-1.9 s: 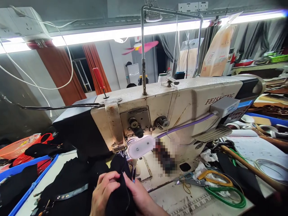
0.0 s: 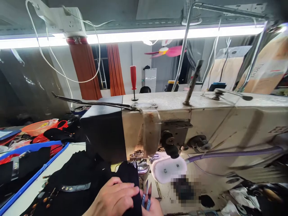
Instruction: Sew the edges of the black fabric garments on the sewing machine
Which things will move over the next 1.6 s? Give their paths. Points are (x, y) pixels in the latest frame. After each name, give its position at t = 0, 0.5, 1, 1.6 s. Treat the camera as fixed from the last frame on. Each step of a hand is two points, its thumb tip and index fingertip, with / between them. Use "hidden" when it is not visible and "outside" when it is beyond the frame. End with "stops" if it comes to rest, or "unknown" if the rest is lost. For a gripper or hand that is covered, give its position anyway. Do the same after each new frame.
black fabric garment piece: (126, 183) (127, 191) (128, 201) (126, 208)
small metal thread snips: (147, 192) (146, 190) (151, 213) outside
left hand: (127, 204)/(131, 205) (126, 195)/(133, 188) outside outside

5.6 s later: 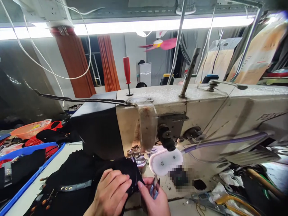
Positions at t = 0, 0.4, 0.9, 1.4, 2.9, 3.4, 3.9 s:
small metal thread snips: (154, 187) (155, 189) (153, 191) (155, 192) hidden (150, 173) hidden
left hand: (124, 187)/(132, 183) (130, 191)/(135, 187) (129, 191)/(135, 187) (128, 193)/(135, 187) (127, 185)/(132, 180) (127, 176)/(133, 172) (129, 169)/(133, 165)
right hand: (140, 181)/(141, 184) (137, 186)/(138, 184) (134, 186)/(134, 184) (138, 182)/(134, 190) unknown

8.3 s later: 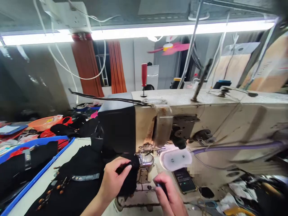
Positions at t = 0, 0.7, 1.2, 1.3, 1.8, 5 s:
black fabric garment piece: (126, 175) (126, 173) (126, 171) (126, 170) (126, 171) (98, 137)
left hand: (130, 164)/(132, 162) (127, 181)/(130, 181) stops

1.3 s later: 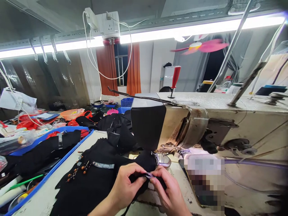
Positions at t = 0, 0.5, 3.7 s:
black fabric garment piece: (142, 167) (142, 167) (116, 132)
right hand: (153, 176)/(151, 180) (158, 176)/(158, 183) (108, 167)/(102, 162)

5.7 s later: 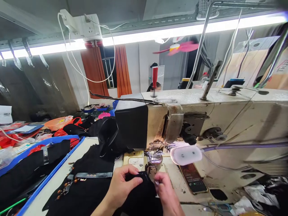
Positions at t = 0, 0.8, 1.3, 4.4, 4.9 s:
black fabric garment piece: (140, 197) (141, 198) (141, 200) (138, 175) (137, 177)
small metal thread snips: hidden hidden (159, 192) (164, 177) (162, 179)

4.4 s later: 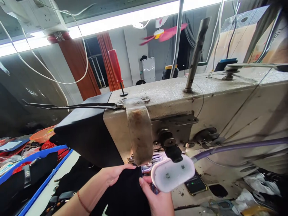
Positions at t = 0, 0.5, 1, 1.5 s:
black fabric garment piece: (124, 192) (125, 193) (129, 203) (127, 213)
small metal thread snips: (154, 188) (154, 189) (158, 204) (158, 212)
right hand: (141, 180)/(140, 183) (140, 180)/(140, 182) (146, 190)/(147, 187) (146, 200)/(146, 210)

